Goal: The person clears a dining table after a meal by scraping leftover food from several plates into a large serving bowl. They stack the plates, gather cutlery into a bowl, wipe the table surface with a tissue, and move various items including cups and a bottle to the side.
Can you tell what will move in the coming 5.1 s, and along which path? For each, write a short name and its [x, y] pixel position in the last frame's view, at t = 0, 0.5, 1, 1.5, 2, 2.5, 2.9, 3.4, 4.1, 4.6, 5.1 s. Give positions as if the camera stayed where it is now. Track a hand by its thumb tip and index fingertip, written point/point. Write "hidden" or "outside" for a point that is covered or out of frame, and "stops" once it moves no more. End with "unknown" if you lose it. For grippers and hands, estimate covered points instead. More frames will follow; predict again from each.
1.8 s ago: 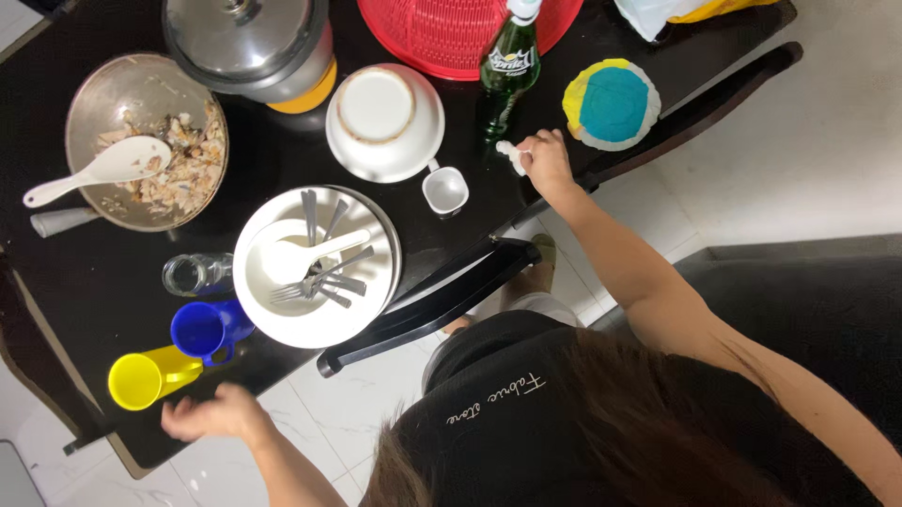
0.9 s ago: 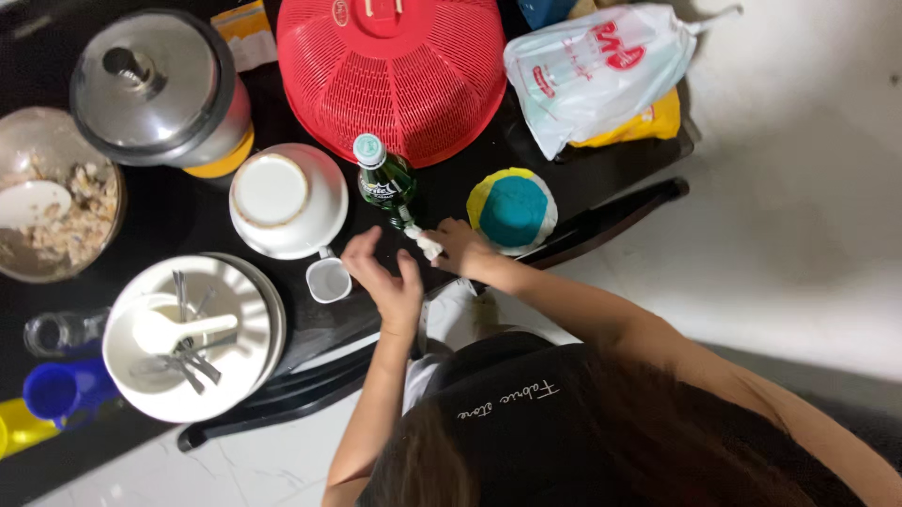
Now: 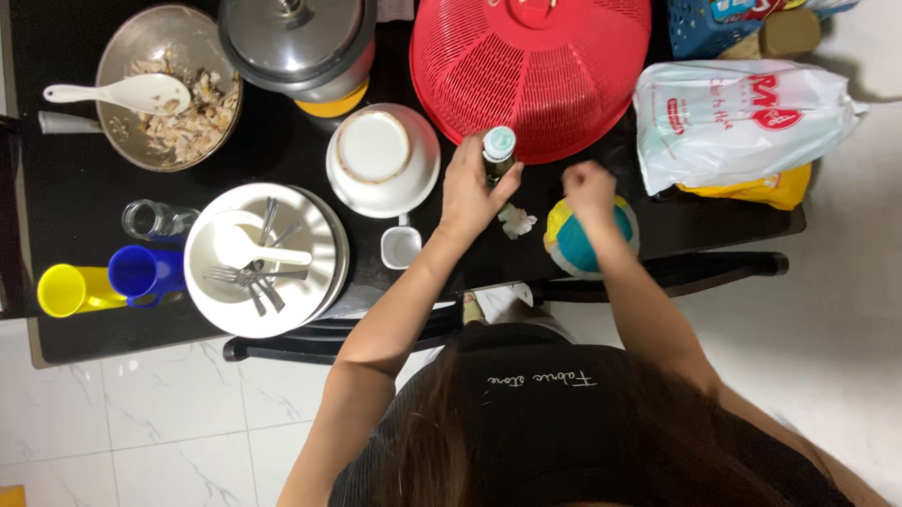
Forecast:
red mesh food cover: [530, 65] [522, 41] [520, 14] outside outside outside stops
left hand: [520, 168]/[495, 136] [526, 162]/[504, 135] [530, 165]/[492, 116] [528, 177]/[480, 129] [529, 160]/[489, 110] [530, 161]/[491, 111] [516, 181]/[457, 143] [536, 233]/[539, 213] [618, 166]/[636, 142] [613, 163]/[628, 139] [619, 178]/[629, 154]
right hand: [567, 173]/[567, 175] [597, 120]/[598, 124] [598, 73]/[596, 49] outside outside outside outside outside outside outside outside

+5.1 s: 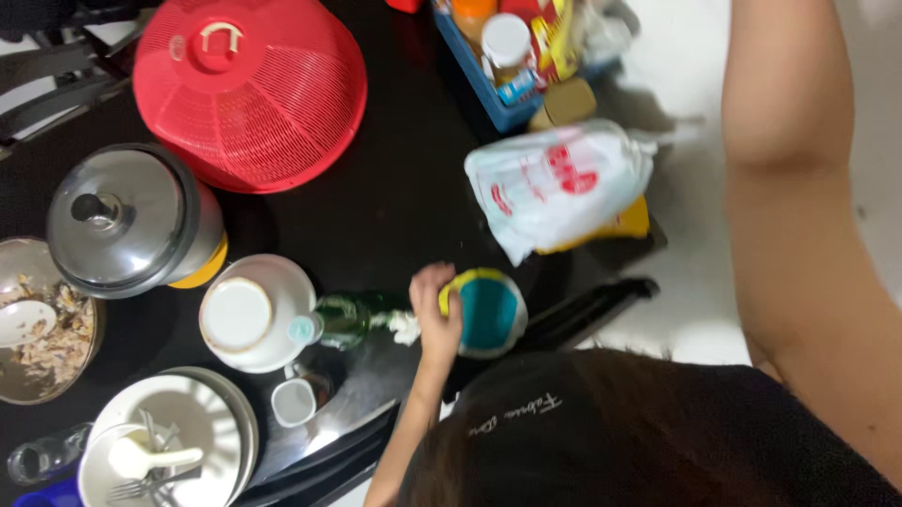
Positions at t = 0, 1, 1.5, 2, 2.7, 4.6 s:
white plastic bag with red print: [560, 183] [538, 183] [476, 69] outside outside outside
black-handled scissors: hidden hidden [534, 232] [534, 232] [534, 232] [546, 214]
left hand: [450, 295]/[448, 274] [462, 195]/[466, 191] [419, 143]/[413, 114] [492, 12]/[467, 4] [516, 164]/[502, 153] [557, 257]/[525, 225]
right hand: [655, 10]/outside [597, 164]/[609, 141] unknown

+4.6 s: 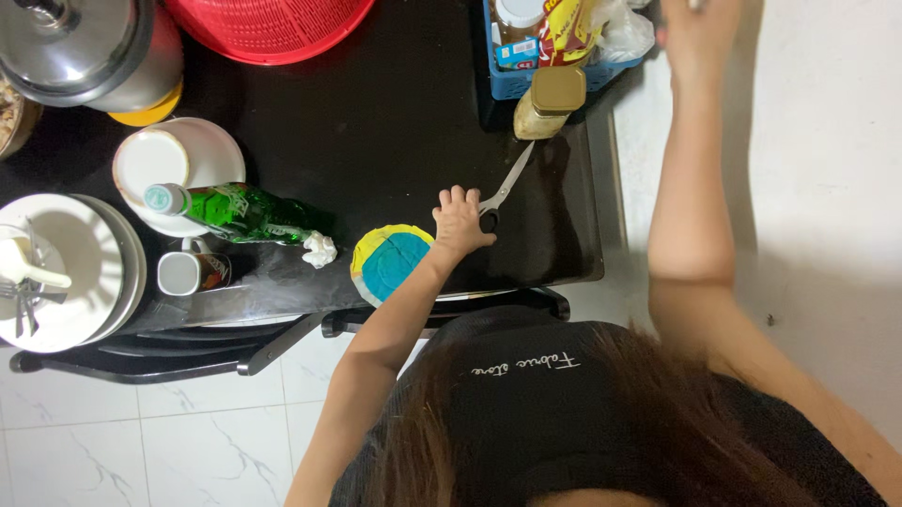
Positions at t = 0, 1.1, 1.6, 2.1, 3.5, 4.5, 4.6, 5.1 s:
green Sprite bottle: [237, 213] [237, 213] [237, 213] [237, 213] [237, 213] [237, 213] [234, 210] [253, 172]
round teal and yellow cloth: [390, 263] [363, 272] [528, 183] [500, 194] [316, 100] [328, 146] [302, 170] [334, 215]
black-handled scissors: [499, 194] [351, 275] [343, 297] [373, 271] [418, 214] [448, 213] stops
left hand: [490, 241]/[473, 196] [362, 296]/[342, 304] [348, 314]/[329, 319] [378, 286]/[359, 290] [423, 235]/[405, 232] [279, 231]/[188, 246] [270, 220]/[160, 227] [285, 188]/[184, 164]

